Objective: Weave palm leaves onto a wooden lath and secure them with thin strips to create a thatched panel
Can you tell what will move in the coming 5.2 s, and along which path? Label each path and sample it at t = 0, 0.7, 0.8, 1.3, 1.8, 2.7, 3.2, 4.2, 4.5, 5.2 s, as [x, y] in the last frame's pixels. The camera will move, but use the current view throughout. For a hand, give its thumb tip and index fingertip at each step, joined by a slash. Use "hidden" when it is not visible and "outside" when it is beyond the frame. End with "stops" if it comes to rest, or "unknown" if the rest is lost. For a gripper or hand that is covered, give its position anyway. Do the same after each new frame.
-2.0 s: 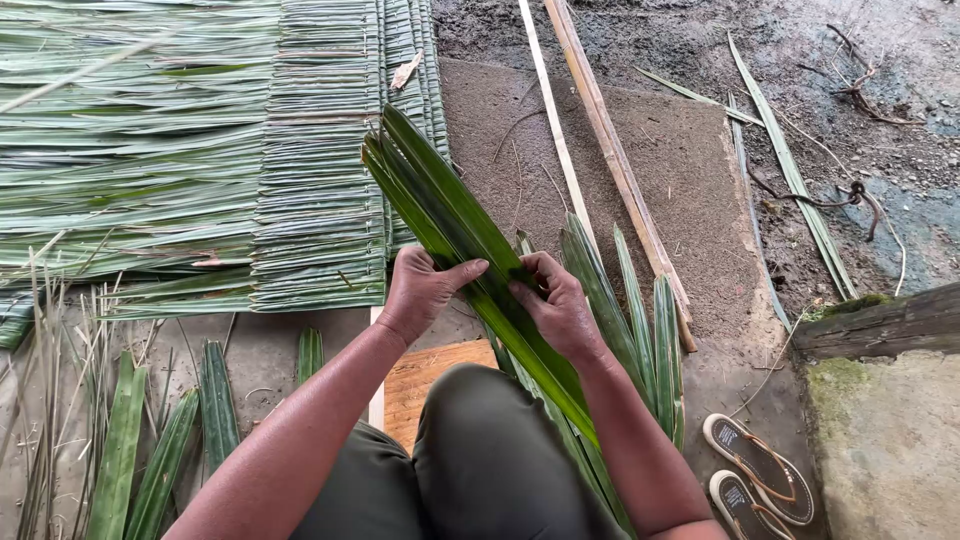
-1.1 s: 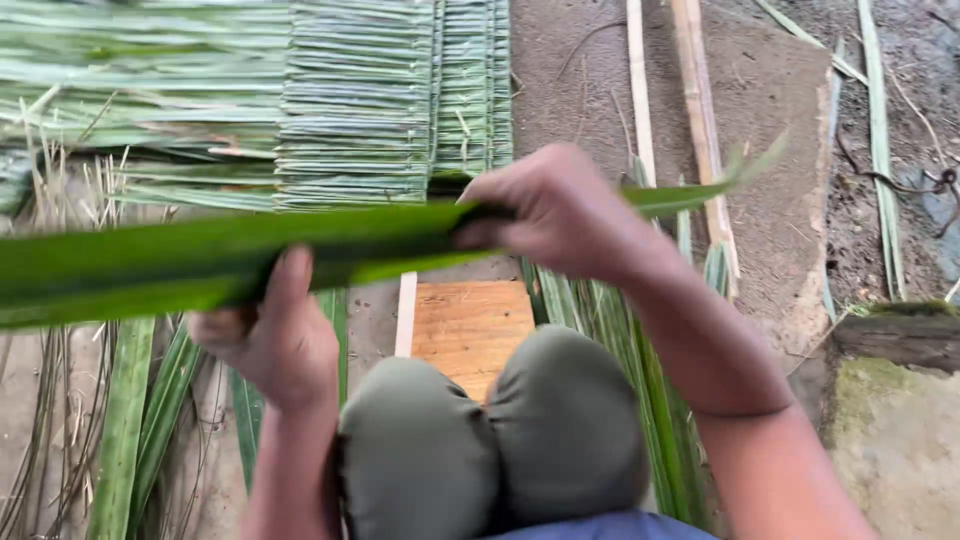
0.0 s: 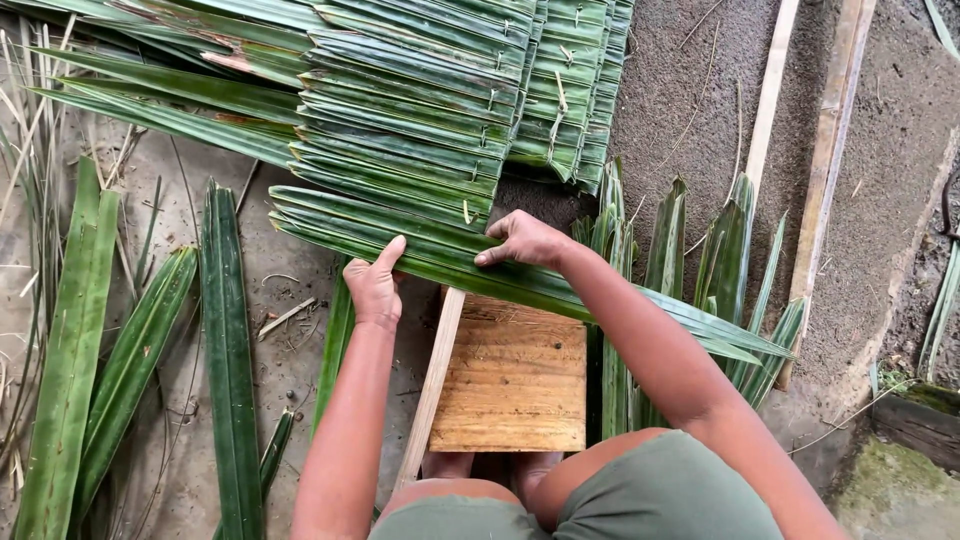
pair of long green palm leaves: [487, 266] [490, 261] [491, 262] [494, 261] [491, 262] [498, 262] [495, 260] [480, 256] [466, 250] [308, 230]
left hand: [397, 248]/[383, 245] [455, 235]/[441, 232] [459, 231]/[439, 223] [457, 225]/[434, 218] [460, 229]/[437, 222] [453, 231]/[434, 225] [451, 229]/[431, 223] [446, 228]/[429, 223] [444, 225]/[427, 224] [277, 220]/[262, 222]
right hand: [482, 258]/[485, 250] [480, 259]/[482, 249] [478, 260]/[481, 249] [475, 262]/[476, 250] [479, 258]/[480, 249] [490, 269]/[493, 233] [482, 278]/[494, 248] [452, 241]/[473, 246] [444, 239]/[454, 234] [446, 244]/[452, 238]

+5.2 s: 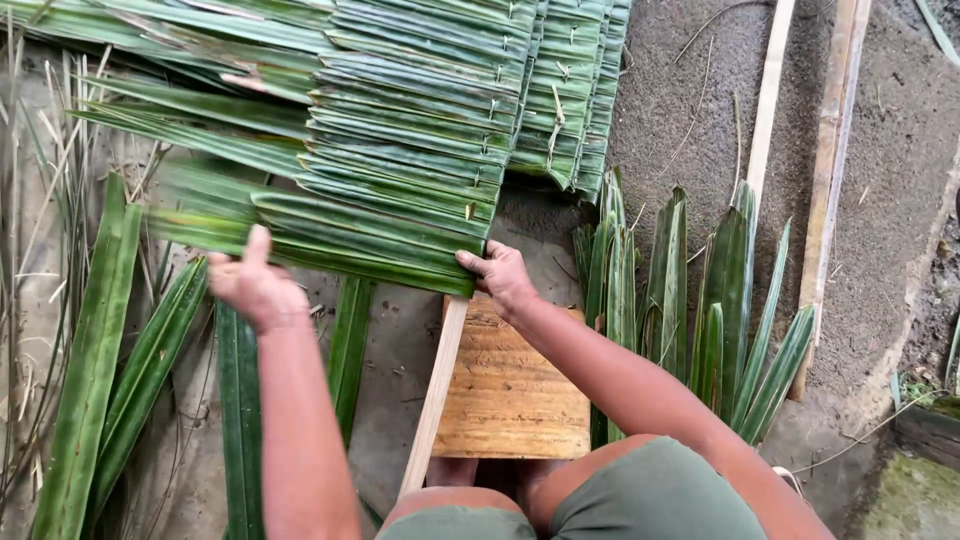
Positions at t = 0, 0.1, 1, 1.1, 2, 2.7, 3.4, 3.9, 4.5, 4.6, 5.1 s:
pair of long green palm leaves: [322, 240] [302, 230] [337, 244] [340, 242] [356, 237] [358, 222] [355, 218] [357, 212] [352, 206] stops
left hand: [293, 230]/[279, 233] [259, 226]/[229, 228] [441, 241]/[426, 263] [441, 242]/[425, 265] [458, 227]/[444, 238] [458, 212]/[444, 222] [460, 210]/[449, 227] [461, 206]/[449, 221] [457, 207]/[443, 213] [448, 210]/[442, 219] [471, 212]/[457, 217]
right hand: [454, 253]/[460, 248] [454, 250]/[460, 244] [480, 240]/[479, 247] [491, 239]/[490, 246] [485, 276]/[479, 285] [483, 259]/[484, 278] [494, 231]/[489, 238] [474, 215]/[476, 215] [466, 212]/[472, 207] stops

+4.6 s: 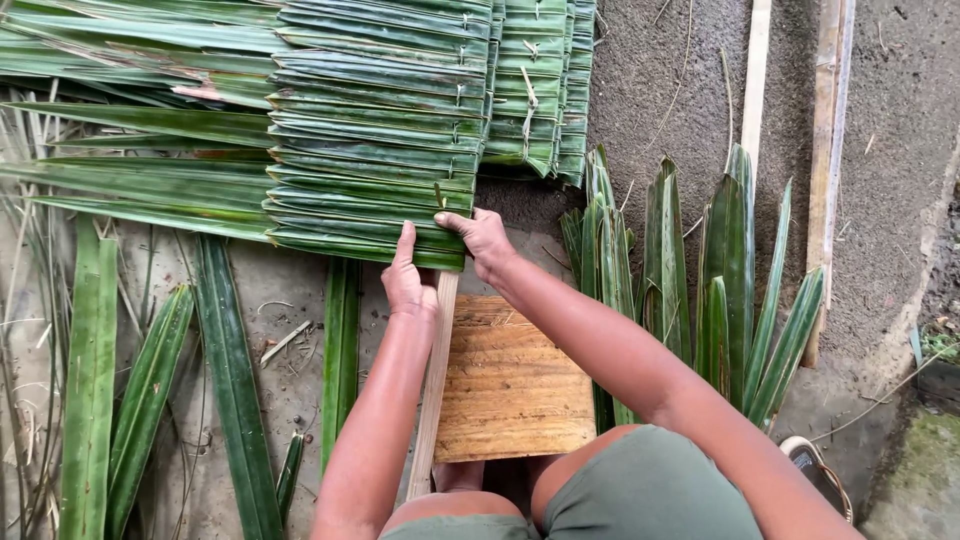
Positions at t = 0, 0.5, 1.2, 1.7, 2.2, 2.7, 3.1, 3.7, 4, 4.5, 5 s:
pair of long green palm leaves: [312, 225] [306, 224] [295, 220] [298, 226] [296, 227] [295, 224] [292, 230] stops
thatched leaf panel on a wooden lath: [375, 117] [372, 125] [358, 129] [356, 144] [357, 145] [358, 142] [357, 132] [348, 136] [352, 137] stops
left hand: [411, 219]/[409, 227] [435, 219]/[424, 223] [424, 222]/[407, 231] [423, 211]/[406, 221] [425, 215]/[409, 224] [428, 219]/[412, 226] [417, 223]/[395, 225] [403, 215]/[380, 224] [408, 217]/[386, 220] stops
right hand: [434, 216]/[441, 210] [434, 218]/[441, 213] [427, 170]/[407, 163] [427, 215]/[432, 209] [424, 219]/[428, 219] [427, 226]/[429, 226] [448, 236]/[443, 222] [420, 250]/[426, 253] [416, 235]/[423, 248] [421, 238]/[426, 245] [427, 241]/[436, 244]

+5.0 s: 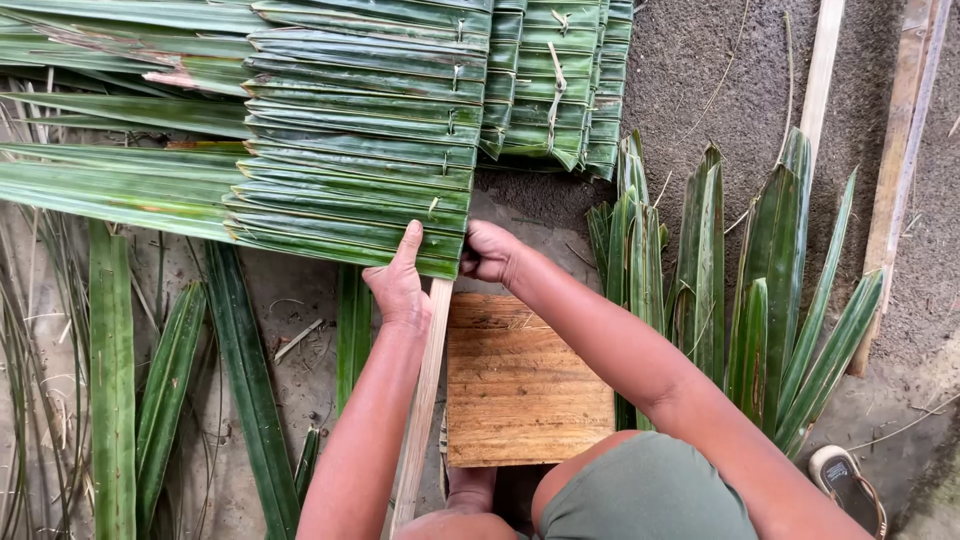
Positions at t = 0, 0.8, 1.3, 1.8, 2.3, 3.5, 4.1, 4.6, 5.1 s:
pair of long green palm leaves: [288, 222] [291, 224] [300, 220] [309, 226] [326, 220] [317, 235] stops
thatched leaf panel on a wooden lath: [363, 123] [367, 101] [370, 99] [372, 97] [379, 65] [339, 163] [375, 226] stops
narrow dark green palm leaf: [306, 462] [306, 462] [306, 462] [306, 462] [306, 462] [306, 462] [306, 462] outside outside
left hand: [424, 214]/[396, 213] [425, 224]/[416, 233] [427, 221]/[415, 228] [430, 211]/[421, 226] [420, 232]/[445, 246] [427, 481]/[433, 480] outside outside outside
right hand: [440, 231]/[450, 234] [415, 276]/[420, 267] [424, 250]/[429, 290] [430, 244]/[427, 272] [458, 297]/[472, 240] [640, 367]/[635, 364] [797, 348]/[803, 344] [440, 525]/[474, 523] outside/[475, 533]

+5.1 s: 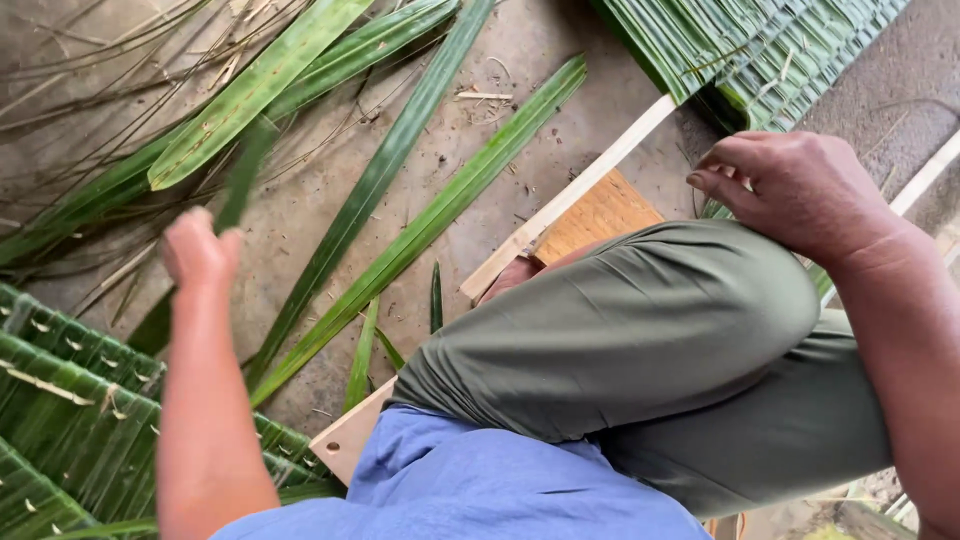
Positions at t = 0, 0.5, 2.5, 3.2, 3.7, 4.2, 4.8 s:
narrow dark green palm leaf: [210, 240] [470, 150] hidden [453, 181] stops
left hand: [234, 234]/[226, 233] [547, 94]/[529, 5] unknown
right hand: [701, 180]/[711, 174] [692, 170]/[703, 165] [610, 98]/[598, 117] [698, 125]/[717, 57] [701, 140]/[707, 71] [711, 157]/[717, 106] [700, 162]/[704, 111]

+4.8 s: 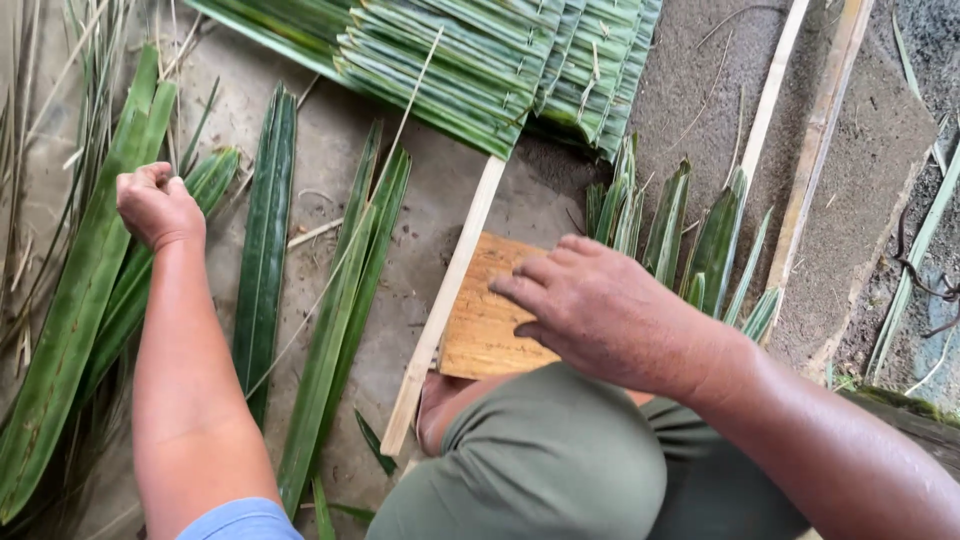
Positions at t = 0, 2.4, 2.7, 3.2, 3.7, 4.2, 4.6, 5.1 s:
thatched leaf panel on a wooden lath: [442, 60] [442, 60] [442, 60] [442, 60] [442, 60] [442, 60] [442, 60] [443, 27]
broad glossy green palm leaf: [132, 285] [228, 319] [222, 315] [212, 310] stops
thin pale binding strip: hidden hidden [813, 145] [603, 114] [569, 83] [563, 90] [552, 58] [537, 59]
long thin pale strip: [338, 270] [338, 270] [338, 270] [338, 270] [338, 270] [355, 229] [327, 218] [327, 218]
left hand: [169, 184]/[167, 166] [295, 251]/[306, 239] outside [467, 116]/[472, 132] [472, 146]/[471, 163] [386, 120]/[402, 145] [449, 126]/[438, 148] [442, 132]/[419, 153]
right hand: [516, 337]/[495, 288] outside [776, 209]/[772, 208] [588, 167]/[587, 169] [554, 142]/[554, 145] [546, 112]/[544, 106] [528, 88]/[526, 86] [518, 80]/[520, 71]

